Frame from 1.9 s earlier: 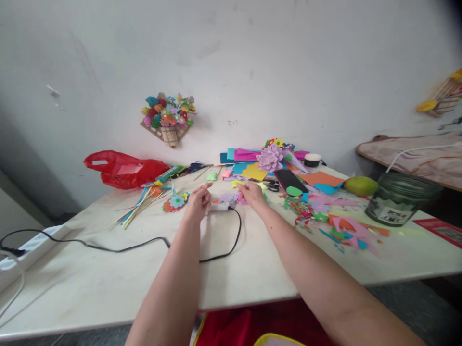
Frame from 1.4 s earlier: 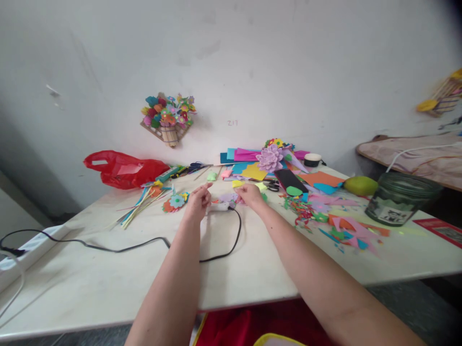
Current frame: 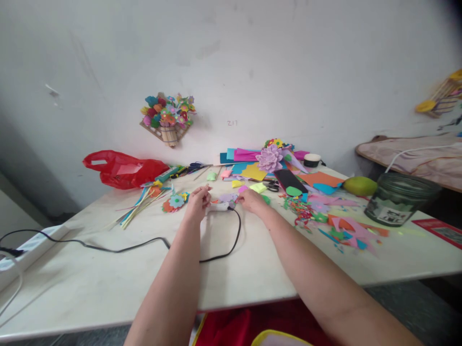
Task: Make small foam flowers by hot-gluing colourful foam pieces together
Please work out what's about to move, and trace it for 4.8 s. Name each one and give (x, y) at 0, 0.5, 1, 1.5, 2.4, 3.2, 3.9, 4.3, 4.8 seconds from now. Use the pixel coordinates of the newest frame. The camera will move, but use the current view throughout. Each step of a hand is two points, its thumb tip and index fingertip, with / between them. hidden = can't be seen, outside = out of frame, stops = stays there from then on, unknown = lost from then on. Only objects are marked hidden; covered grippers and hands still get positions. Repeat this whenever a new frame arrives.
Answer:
white hot glue gun: (219, 207) (219, 207) (219, 207) (219, 207) (219, 207) (209, 207) (237, 183) stops
lavender foam flower cutout: (226, 198) (226, 198) (225, 197) (226, 187) (218, 188) (199, 180) (204, 184) (210, 190) (212, 191)
left hand: (210, 187)/(211, 189) (210, 186)/(211, 189) (212, 186)/(212, 190) (214, 185)/(217, 189) (217, 188)/(218, 190) (201, 183)/(200, 184) (205, 187)/(204, 188) (211, 192)/(210, 193) (214, 194)/(212, 193)
right hand: (240, 201)/(238, 201) (232, 200)/(228, 197) (233, 202)/(232, 202) (233, 191)/(231, 192) (232, 188)/(230, 189) (218, 205)/(214, 201) (235, 190)/(238, 186) (233, 191)/(235, 192) (232, 193)/(236, 196)

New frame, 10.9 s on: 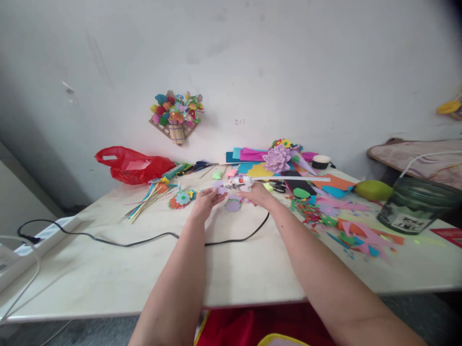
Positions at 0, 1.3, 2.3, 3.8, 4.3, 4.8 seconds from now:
white hot glue gun: (243, 183) (247, 181) (222, 211) stops
lavender foam flower cutout: (220, 187) (217, 185) (213, 179) (229, 188) (231, 190) (232, 190)
left hand: (219, 189)/(221, 190) (216, 187)/(215, 188) (214, 184)/(211, 184) (228, 190)/(227, 191) (230, 191)/(230, 191) (231, 191)/(232, 191)
right hand: (237, 194)/(240, 194) (238, 189)/(241, 188) (236, 196)/(234, 197) (237, 183)/(236, 184) (233, 185)/(232, 184) (233, 186)/(232, 184)

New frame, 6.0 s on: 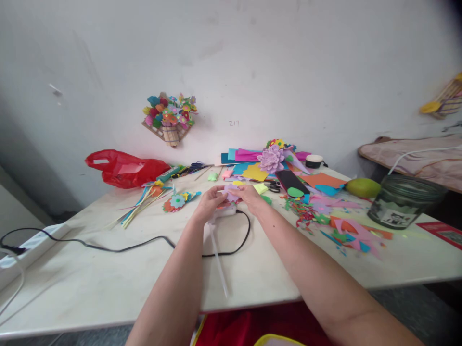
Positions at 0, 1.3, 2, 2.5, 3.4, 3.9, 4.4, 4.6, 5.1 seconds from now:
left hand: (228, 194)/(228, 189) (229, 194)/(229, 196) (223, 188)/(220, 196) (222, 188)/(220, 195) (223, 189)/(221, 195) stops

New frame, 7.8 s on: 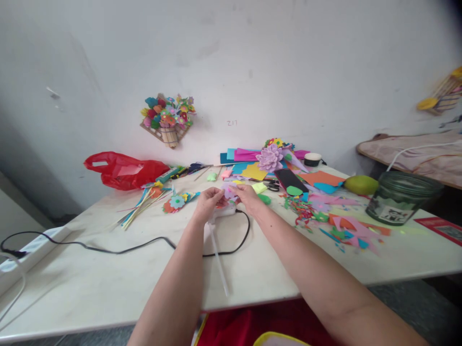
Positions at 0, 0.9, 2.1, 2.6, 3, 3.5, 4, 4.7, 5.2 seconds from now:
lavender foam flower cutout: (230, 192) (193, 181) (170, 197) (173, 200) (176, 203) stops
small magenta foam flower centre: (230, 193) (194, 181) hidden hidden (176, 203) stops
left hand: (224, 191)/(223, 196) (192, 186)/(190, 189) (174, 191)/(176, 195) unknown
right hand: (229, 186)/(230, 192) (233, 185)/(232, 190) (243, 186)/(242, 185) (261, 183)/(258, 181) (259, 194)/(255, 190) (257, 194)/(254, 194) (254, 194)/(251, 192) (251, 195)/(247, 190) (251, 196)/(248, 188)

